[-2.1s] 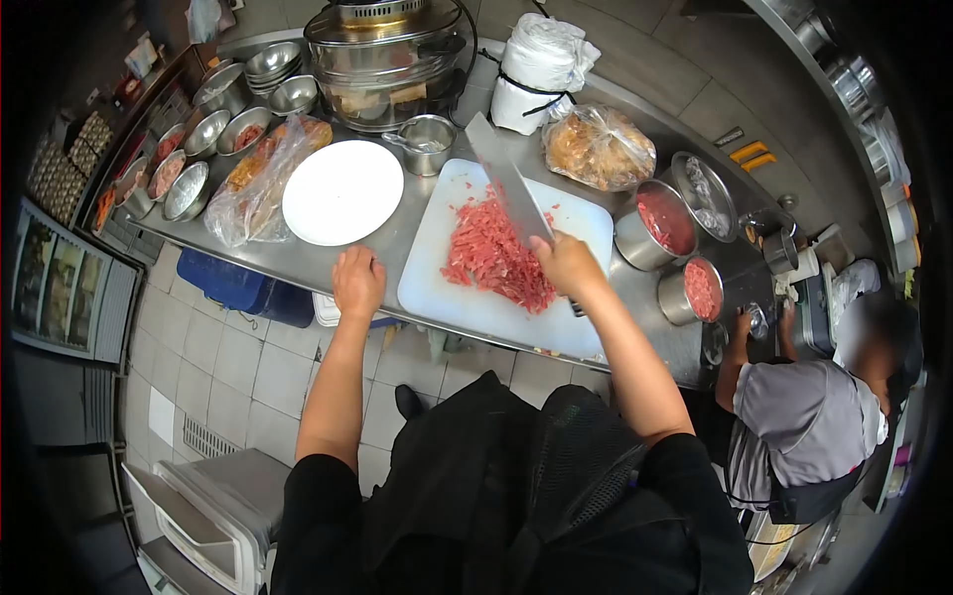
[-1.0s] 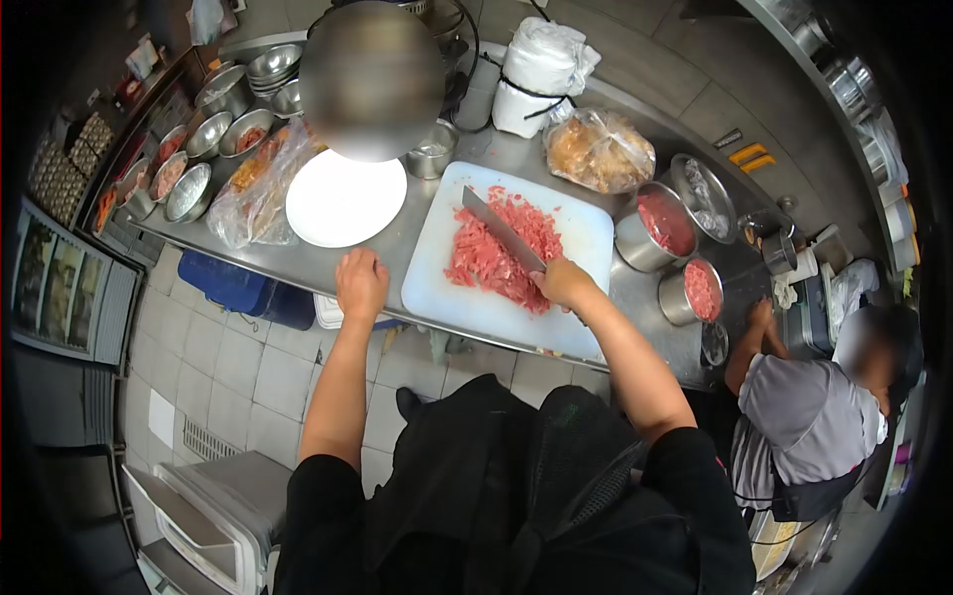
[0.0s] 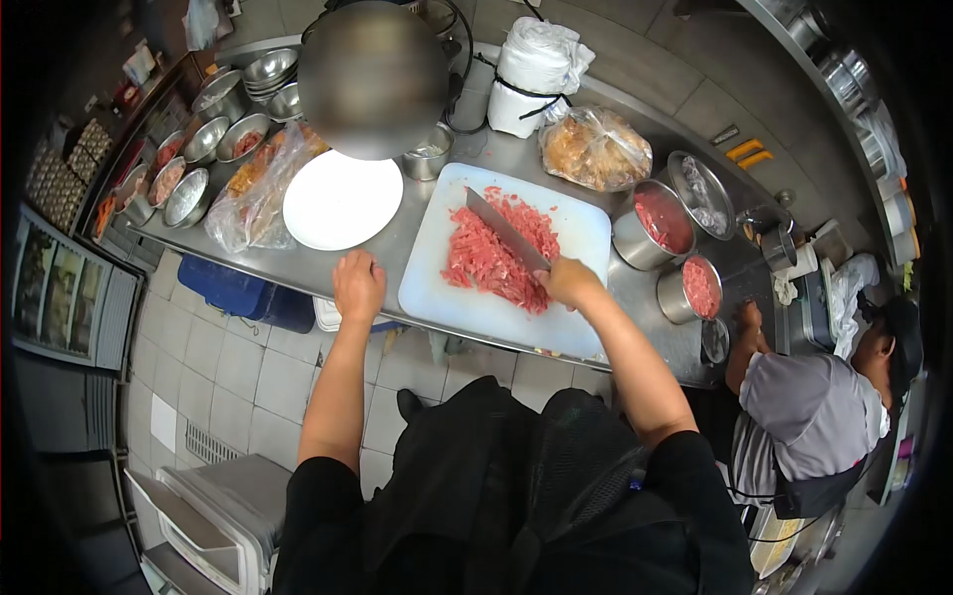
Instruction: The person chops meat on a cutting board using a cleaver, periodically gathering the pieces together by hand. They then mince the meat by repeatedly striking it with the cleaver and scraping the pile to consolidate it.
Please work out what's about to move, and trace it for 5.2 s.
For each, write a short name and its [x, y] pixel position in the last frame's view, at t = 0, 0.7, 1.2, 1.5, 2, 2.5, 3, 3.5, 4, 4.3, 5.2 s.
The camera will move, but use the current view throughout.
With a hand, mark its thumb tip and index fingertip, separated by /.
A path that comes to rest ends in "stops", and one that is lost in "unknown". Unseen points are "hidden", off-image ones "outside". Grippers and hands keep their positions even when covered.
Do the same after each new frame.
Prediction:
steel meat cleaver: [511, 235] [500, 230] [506, 212] [510, 235] [504, 236] [508, 231] [591, 258] [599, 259] stops
pile of chopped red meat: [499, 251] [499, 251] [499, 251] [499, 251] [499, 251] [499, 251] [510, 244] [519, 247] stops
left hand: [375, 266]/[373, 261] [374, 268]/[372, 263] [374, 270]/[371, 264] [375, 269]/[373, 264] [375, 269]/[373, 261] [376, 270]/[374, 261] [546, 313]/[547, 302] [505, 287]/[511, 277] [521, 285]/[498, 222] [510, 277]/[480, 221] [512, 278]/[496, 226]
right hand: [538, 274]/[552, 282] [531, 266]/[548, 272] [525, 265]/[542, 277] [544, 271]/[557, 282] [532, 274]/[544, 282] [531, 268]/[542, 275] [581, 300]/[577, 316] stops

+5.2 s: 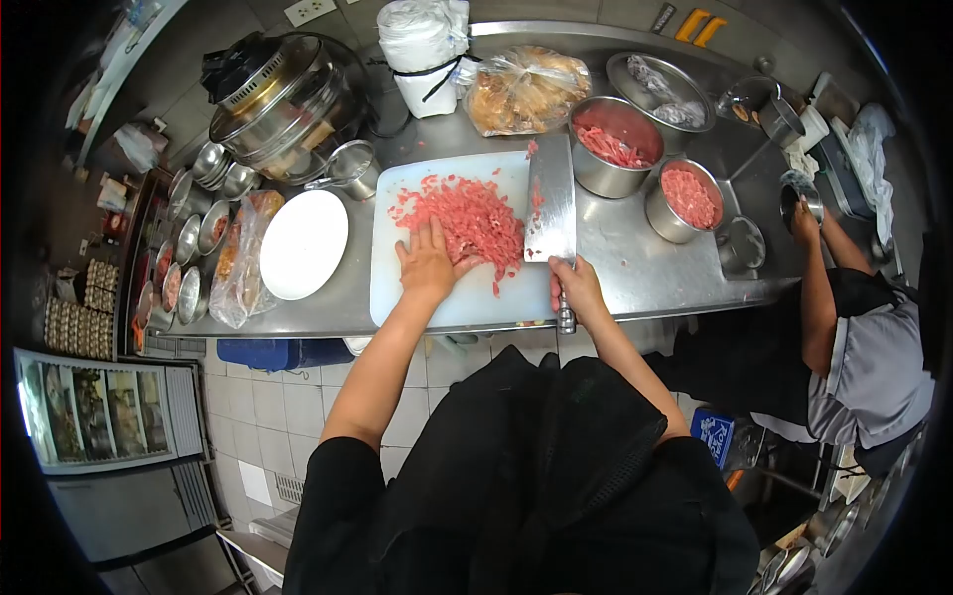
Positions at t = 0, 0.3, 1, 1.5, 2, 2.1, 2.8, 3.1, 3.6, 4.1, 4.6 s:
left hand: [471, 260]/[432, 217] [508, 280]/[494, 271] [423, 240]/[412, 233] [467, 264]/[426, 229] [406, 182]/[390, 173] [420, 166]/[409, 156] [445, 144]/[448, 167] [432, 174]/[428, 176] [422, 145]/[423, 143] [442, 174]/[444, 171] [425, 177]/[426, 165]

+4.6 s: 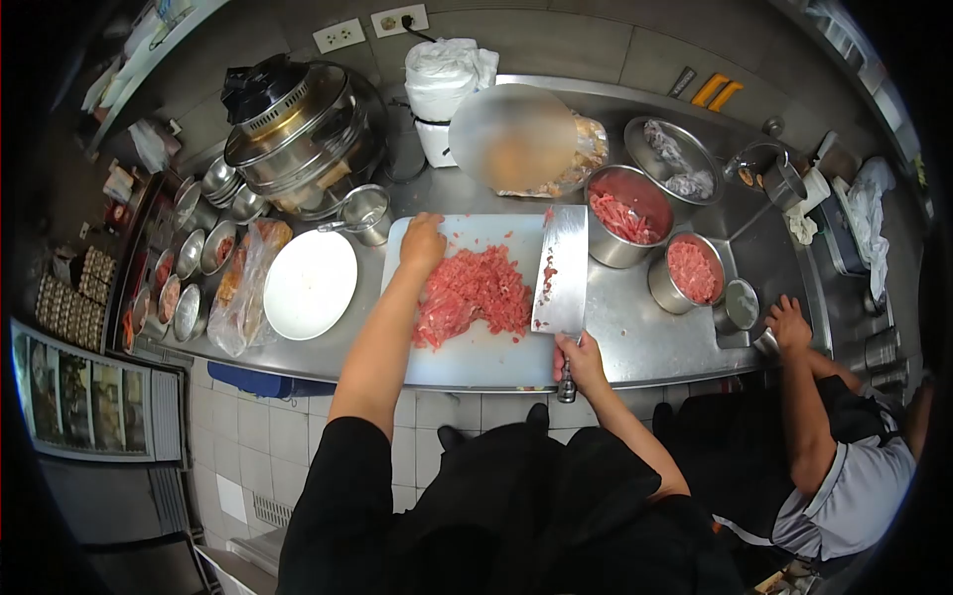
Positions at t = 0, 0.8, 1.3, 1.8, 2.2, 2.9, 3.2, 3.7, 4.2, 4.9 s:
steel meat cleaver: [561, 278] [562, 279] [522, 287] [413, 215] [494, 271] [520, 274] [519, 277] [522, 277] [526, 276] [497, 270]
small steel cup with spoon: [366, 214] [366, 214] [366, 214] [366, 214] [366, 214] [366, 212] [359, 228] [257, 247] [227, 264] [222, 274]
left hand: [438, 233]/[441, 220] [469, 238]/[475, 228] [342, 364]/[339, 360] [346, 340]/[345, 346] [345, 330]/[343, 334] [375, 228]/[363, 227] [365, 241]/[353, 239] [266, 261]/[257, 263] [229, 281]/[223, 276] [362, 339]/[362, 340]
right hand: [557, 336]/[559, 345] [557, 338]/[557, 343] [546, 346]/[546, 336] [455, 314]/[468, 298] [506, 331]/[510, 330] [524, 340]/[526, 341] [523, 339]/[524, 340] [525, 337]/[526, 336] [528, 336]/[529, 335] [507, 330]/[513, 329]

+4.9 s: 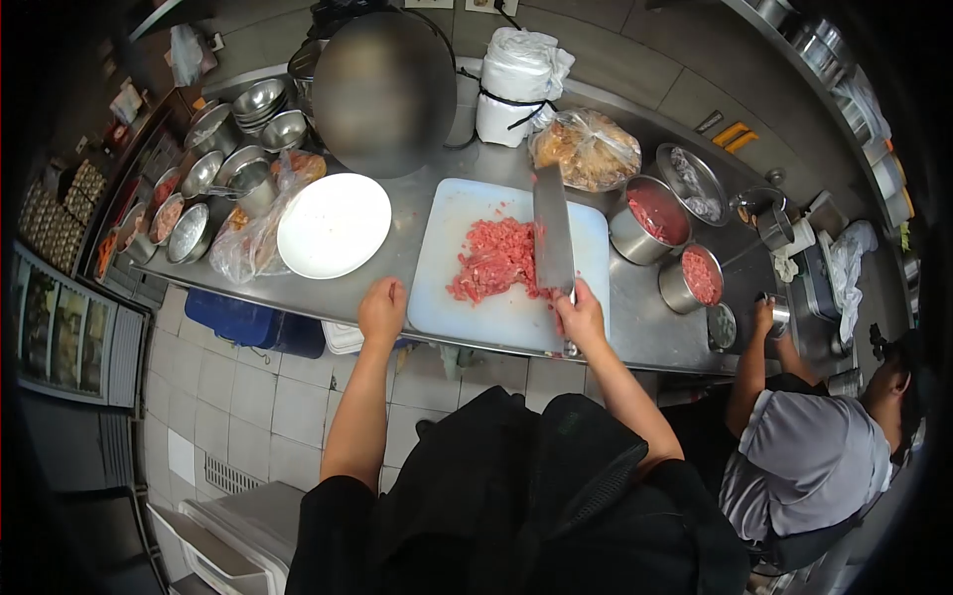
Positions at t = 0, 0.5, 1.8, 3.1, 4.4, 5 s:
steel meat cleaver: [554, 237] [491, 247] [516, 230] [518, 254] [510, 254] [490, 222]
right hand: [554, 292]/[557, 293] [516, 289]/[522, 278] [538, 276]/[543, 271] [544, 294]/[550, 290] [538, 298]/[542, 296] [522, 263]/[529, 265]

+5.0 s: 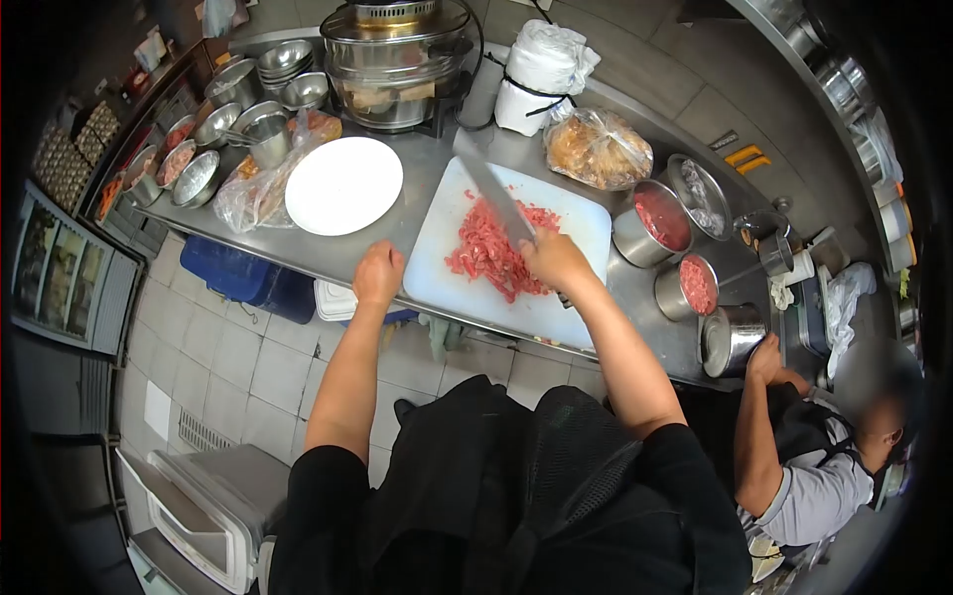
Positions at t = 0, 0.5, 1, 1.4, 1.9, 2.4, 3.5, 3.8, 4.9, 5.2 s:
steel meat cleaver: [497, 198] [491, 233] [511, 212] [513, 233] [517, 199] [487, 229] [494, 218] [484, 236] [503, 217] [508, 215]
right hand: [524, 242]/[530, 246] [519, 268]/[527, 274] [530, 264]/[539, 267] [539, 264]/[548, 275] [538, 247]/[543, 261] [513, 271]/[524, 283] [520, 259]/[531, 269] [513, 274]/[525, 284] [529, 253]/[540, 264] [528, 257]/[545, 264]

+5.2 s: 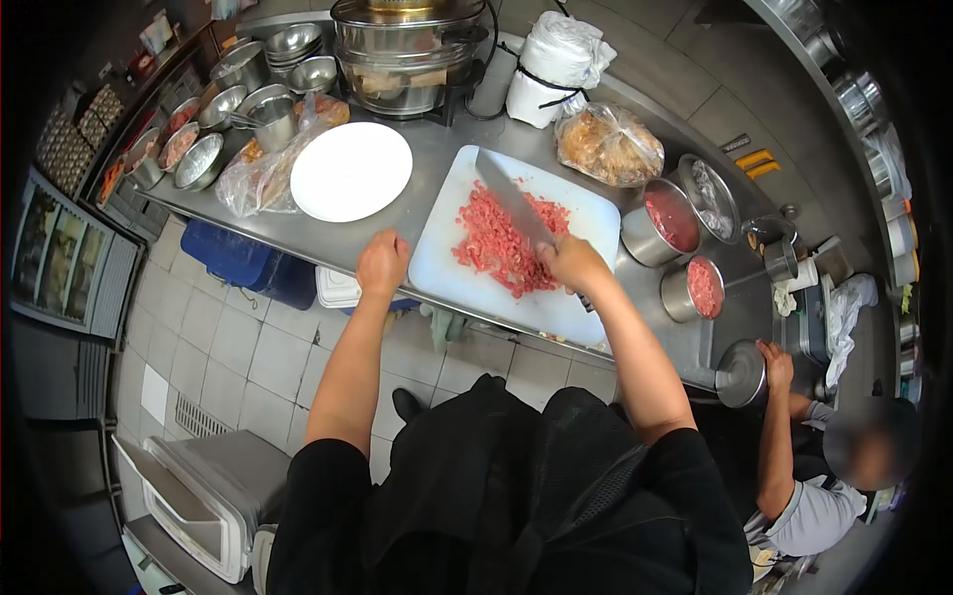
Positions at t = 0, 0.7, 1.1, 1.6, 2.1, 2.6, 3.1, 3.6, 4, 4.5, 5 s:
steel meat cleaver: [518, 208] [512, 199] [507, 228] [525, 228] [596, 249] [601, 249] [598, 247] [542, 161] [500, 198] [507, 230] [506, 222]
pile of chopped red meat: [508, 238] [508, 238] [508, 238] [508, 238] [523, 237] [532, 235] [545, 236] [536, 233] stops
left hand: [400, 242]/[394, 244] [400, 242]/[394, 243] [401, 241]/[395, 243] [401, 242]/[397, 241] [524, 304]/[531, 292] [483, 263]/[462, 243] [508, 257]/[505, 227] [481, 250]/[479, 239] [383, 263]/[380, 259] [486, 270]/[483, 263] [427, 248]/[425, 244]
right hand: [537, 251]/[554, 260] [533, 250]/[540, 264] [530, 273]/[542, 284] [543, 272]/[549, 279] [581, 296]/[578, 308] [585, 297]/[582, 308] [585, 295]/[581, 305] [557, 243]/[562, 240] [522, 258]/[527, 253] [534, 265]/[537, 270] [534, 268]/[535, 268]

